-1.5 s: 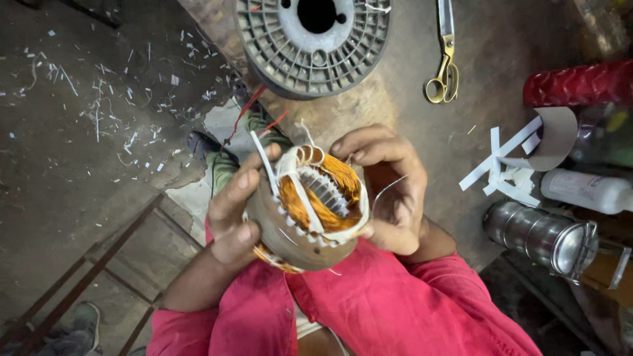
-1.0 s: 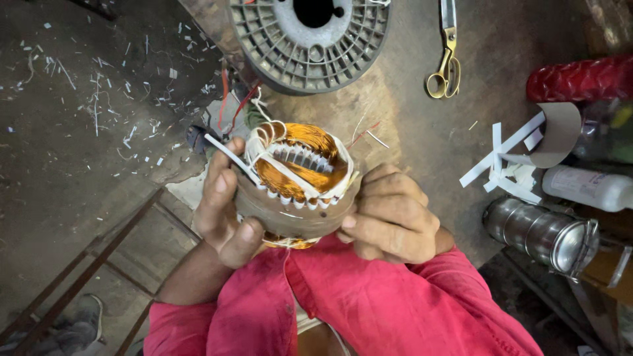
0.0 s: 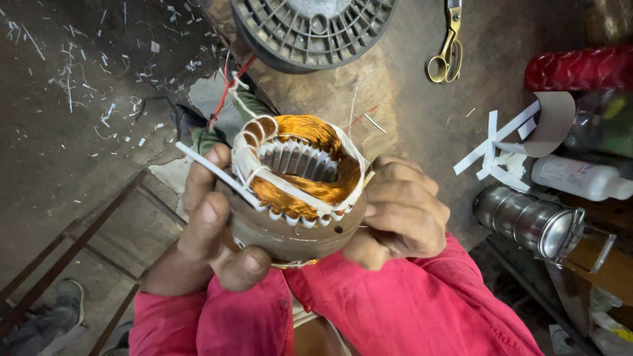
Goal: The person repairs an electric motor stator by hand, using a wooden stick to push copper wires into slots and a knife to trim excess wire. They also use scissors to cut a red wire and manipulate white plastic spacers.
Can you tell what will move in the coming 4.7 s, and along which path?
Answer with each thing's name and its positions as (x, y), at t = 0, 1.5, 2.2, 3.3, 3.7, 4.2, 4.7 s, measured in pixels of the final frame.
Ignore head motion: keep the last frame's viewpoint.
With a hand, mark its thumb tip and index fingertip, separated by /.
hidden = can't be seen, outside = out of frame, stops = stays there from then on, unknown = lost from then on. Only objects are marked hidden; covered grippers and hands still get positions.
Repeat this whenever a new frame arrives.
motor stator with copper windings: (299, 190) (369, 164) (396, 147) outside outside outside outside
left hand: (280, 253)/(254, 260) (280, 96)/(136, 19) (275, 208)/(292, 158) (261, 56)/outside (276, 87)/outside (262, 129)/(140, 58) (266, 134)/(185, 84)
right hand: (359, 233)/(371, 209) (389, 211)/(402, 162) (449, 208)/(438, 107) (333, 43)/outside (329, 30)/outside (332, 27)/outside (381, 101)/(443, 36)

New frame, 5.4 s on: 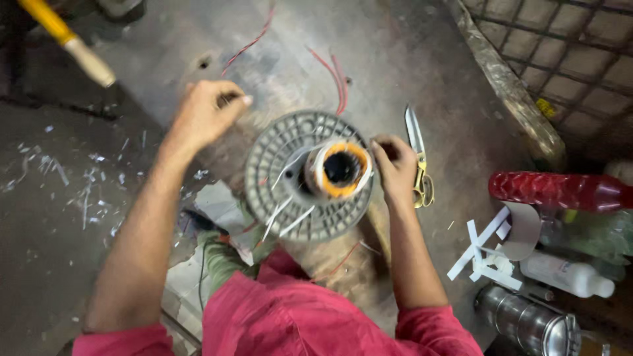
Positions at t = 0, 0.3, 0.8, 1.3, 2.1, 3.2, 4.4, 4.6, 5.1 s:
knotted red wire: (337, 83) (323, 80) (274, 89) (199, 191) (245, 275) (301, 249) (301, 256) (297, 257) (296, 258)
left hand: (247, 100)/(242, 98) (272, 113)/(279, 114) (305, 135)/(311, 134) (281, 254)/(276, 227) (195, 317)/(211, 337) (218, 248)/(218, 251) (230, 245)/(228, 243) stops
right hand: (371, 142)/(372, 142) (327, 83)/(335, 75) (298, 60)/(304, 54) (285, 195)/(301, 188) (284, 313)/(294, 309) (347, 226)/(351, 209) (351, 228)/(355, 210) (349, 229)/(353, 211) (344, 226)/(346, 210)

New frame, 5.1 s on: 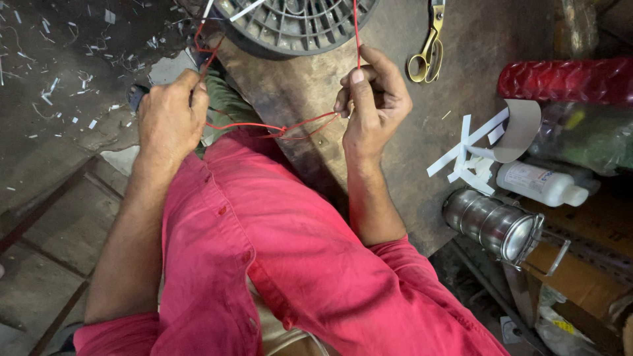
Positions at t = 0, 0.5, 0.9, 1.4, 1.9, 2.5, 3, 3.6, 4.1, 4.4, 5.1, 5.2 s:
knotted red wire: (283, 130) (282, 129) (283, 132) (283, 133) (285, 132) (284, 133) (282, 132) (280, 120) (280, 120) (280, 120) (279, 114) (279, 113)
left hand: (203, 84)/(198, 88) (205, 89)/(201, 89) (212, 93)/(209, 93) (226, 103)/(225, 103) (228, 108)/(227, 107) (231, 112)/(230, 110) (232, 111)/(230, 112) (231, 112)/(230, 112) (229, 111)/(229, 111) (218, 102)/(217, 105) (194, 78)/(199, 91) (193, 78)/(199, 92)
right hand: (357, 63)/(364, 38) (356, 61)/(363, 36) (354, 60)/(360, 33) (352, 58)/(359, 32) (353, 58)/(360, 33) (351, 56)/(357, 32) (348, 56)/(353, 31) (353, 41)/(363, 6) (355, 45)/(364, 12) (356, 38)/(365, 6) (357, 52)/(365, 22) (357, 50)/(366, 22)

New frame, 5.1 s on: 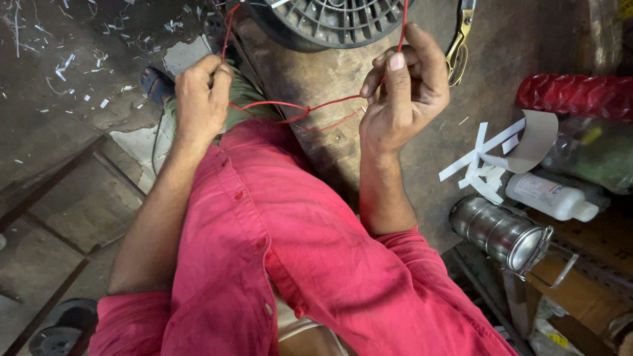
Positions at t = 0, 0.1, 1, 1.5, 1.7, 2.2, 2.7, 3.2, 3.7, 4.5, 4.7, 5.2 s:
knotted red wire: (307, 110) (307, 109) (303, 110) (307, 111) (305, 107) (207, 116) outside outside outside outside stops
left hand: (223, 65)/(226, 78) (222, 64)/(225, 79) (229, 58)/(232, 61) (233, 69)/(234, 71) (229, 83)/(228, 91) (205, 131)/(210, 120) outside outside outside outside outside outside
right hand: (398, 55)/(412, 25) (399, 53)/(413, 26) (395, 58)/(407, 29) (395, 62)/(408, 33) (401, 79)/(423, 52) (236, 140)/(237, 131) outside outside outside outside outside (365, 19)/outside

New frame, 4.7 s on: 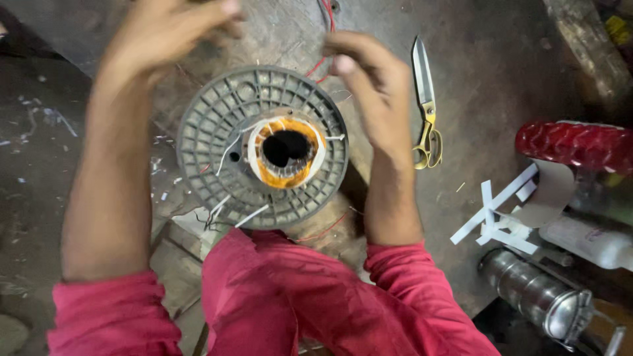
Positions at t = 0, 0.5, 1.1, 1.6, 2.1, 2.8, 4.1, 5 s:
motor stator with copper windings: (286, 148) (287, 156) (262, 246) (210, 291) (176, 317) (176, 293) (192, 276) (205, 269)
thin wooden stick: hidden hidden hidden hidden (211, 290) (235, 295) (321, 231) (297, 255)
left hand: (234, 11)/(239, 9) (219, 176)/(209, 145) (178, 225)/(182, 152) (211, 310)/(233, 172) (191, 343)/(214, 182) (262, 295)/(182, 202) (202, 327)/(194, 192) (210, 341)/(177, 205)
right hand: (337, 68)/(328, 45) (284, 180)/(302, 89) (312, 241)/(275, 147) (239, 298)/(214, 215) (233, 311)/(205, 228) (241, 293)/(237, 297) (306, 267)/(308, 245) (270, 265)/(275, 274)

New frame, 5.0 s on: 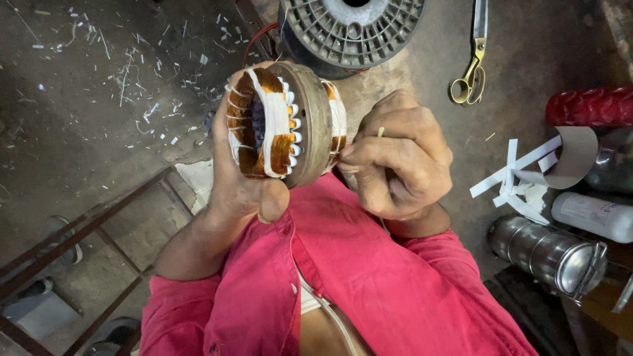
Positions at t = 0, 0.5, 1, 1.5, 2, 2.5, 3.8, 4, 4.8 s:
motor stator with copper windings: (285, 124) (269, 123) (287, 131) (284, 135) (282, 140) (279, 144) (286, 138) stops
thin wooden stick: (380, 133) (403, 137) (383, 139) (371, 160) (365, 183) (369, 187) (383, 160) (384, 154) (379, 144)
left hand: (273, 212)/(242, 79) (249, 207)/(251, 81) (268, 218)/(244, 93) (283, 242)/(257, 100) (295, 248)/(265, 87) (280, 243)/(266, 86) (268, 227)/(267, 103) (258, 232)/(277, 104) (308, 234)/(270, 111)
right hand: (343, 145)/(353, 150) (353, 164)/(368, 152) (340, 160)/(350, 154) (331, 182)/(340, 170) (328, 199)/(339, 187) (328, 204)/(341, 191) (345, 181)/(356, 171) (350, 180)/(360, 168) (358, 175)/(365, 166)

